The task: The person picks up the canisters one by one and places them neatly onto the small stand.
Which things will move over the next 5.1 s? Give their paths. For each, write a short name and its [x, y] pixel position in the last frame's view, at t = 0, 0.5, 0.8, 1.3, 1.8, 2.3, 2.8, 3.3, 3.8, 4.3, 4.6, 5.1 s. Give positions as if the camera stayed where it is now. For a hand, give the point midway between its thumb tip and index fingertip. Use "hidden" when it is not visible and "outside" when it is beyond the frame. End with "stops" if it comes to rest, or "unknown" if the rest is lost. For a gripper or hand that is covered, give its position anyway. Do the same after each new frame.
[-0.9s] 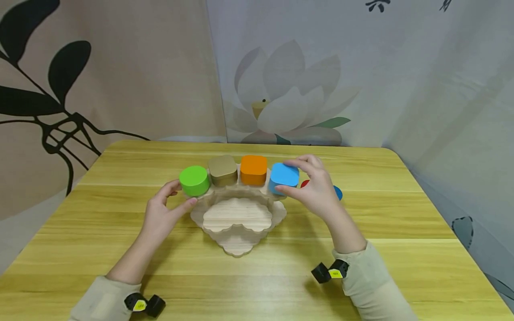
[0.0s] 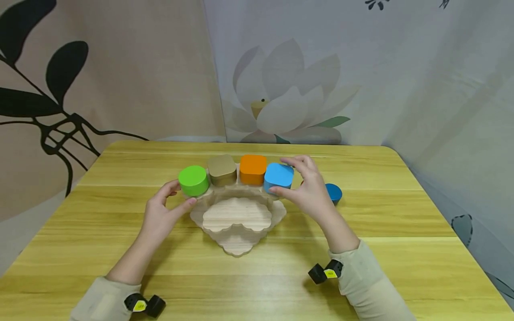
dark blue round canister: [333, 193] [333, 193] [333, 193] [333, 193] [333, 193] [333, 193] [331, 195] [331, 193] [330, 190] [324, 193] [321, 196] [311, 201]
right hand: [270, 174] [291, 171] [305, 174] [321, 183] [325, 187] [326, 190] [326, 191] [326, 190] [326, 187] [320, 190] [318, 193] [307, 200]

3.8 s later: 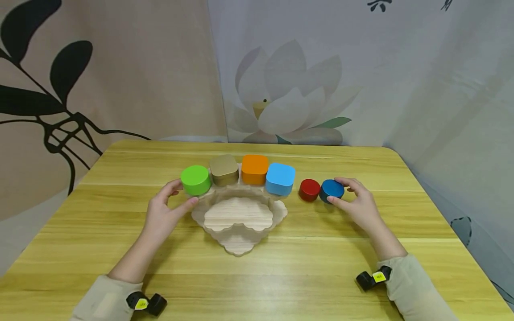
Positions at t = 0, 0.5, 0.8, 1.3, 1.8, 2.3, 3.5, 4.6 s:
dark blue round canister: [332, 191] [326, 193] [323, 196] [313, 201] [290, 205] [256, 212] [218, 210] [217, 212]
right hand: [327, 188] [321, 190] [319, 193] [308, 200] [285, 203] [249, 212] [211, 209] [217, 215]

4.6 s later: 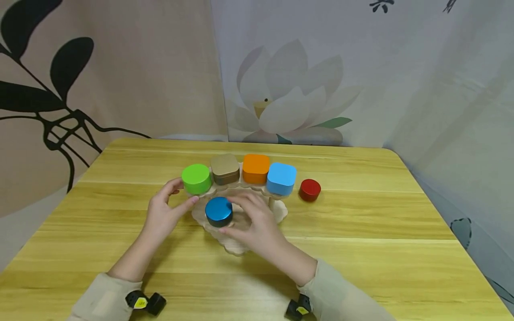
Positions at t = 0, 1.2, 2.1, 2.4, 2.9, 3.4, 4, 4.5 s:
right hand: [218, 214] [290, 209] [309, 188] [309, 186] [307, 186] [307, 186] [310, 185] [310, 189]

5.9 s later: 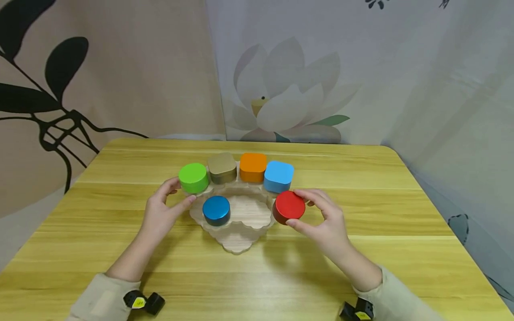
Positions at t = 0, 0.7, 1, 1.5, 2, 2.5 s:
red round canister: [289, 207] [262, 211] [259, 210] stops
right hand: [285, 208] [257, 211] [253, 210] stops

